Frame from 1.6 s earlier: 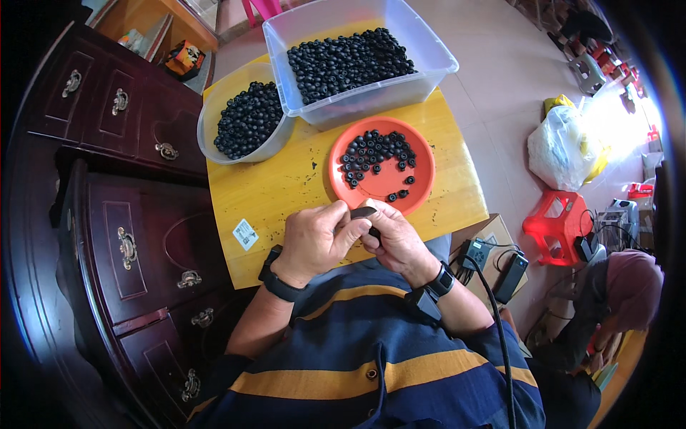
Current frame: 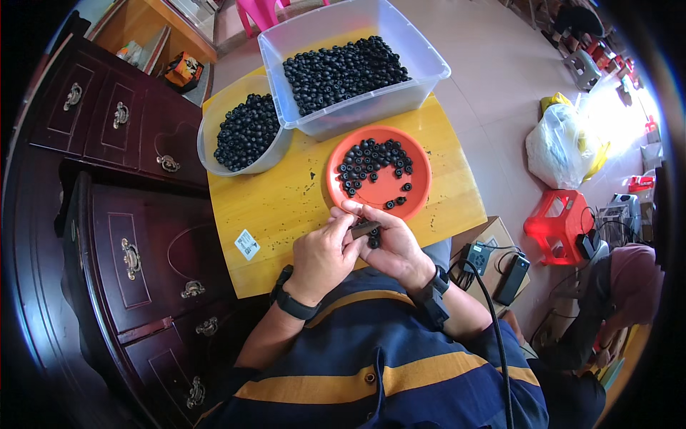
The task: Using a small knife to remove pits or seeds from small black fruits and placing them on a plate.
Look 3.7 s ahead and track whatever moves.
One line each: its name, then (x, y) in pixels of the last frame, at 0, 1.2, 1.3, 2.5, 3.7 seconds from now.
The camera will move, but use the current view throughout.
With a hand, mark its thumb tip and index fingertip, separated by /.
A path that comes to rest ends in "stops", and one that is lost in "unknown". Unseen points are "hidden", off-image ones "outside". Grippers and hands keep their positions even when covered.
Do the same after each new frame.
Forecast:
small knife: (362, 228) (321, 218) (321, 219) (346, 219) (319, 217)
small black fruit: hidden (350, 223) (350, 224) (349, 225) (361, 213)
left hand: (357, 239)/(355, 220) (346, 223)/(349, 217) (347, 223)/(349, 217) (363, 230)/(340, 226) (315, 227)/(310, 223)
right hand: (368, 205)/(347, 205) (361, 213)/(357, 219) (360, 214)/(357, 220) (359, 215)/(358, 222) (374, 208)/(366, 211)

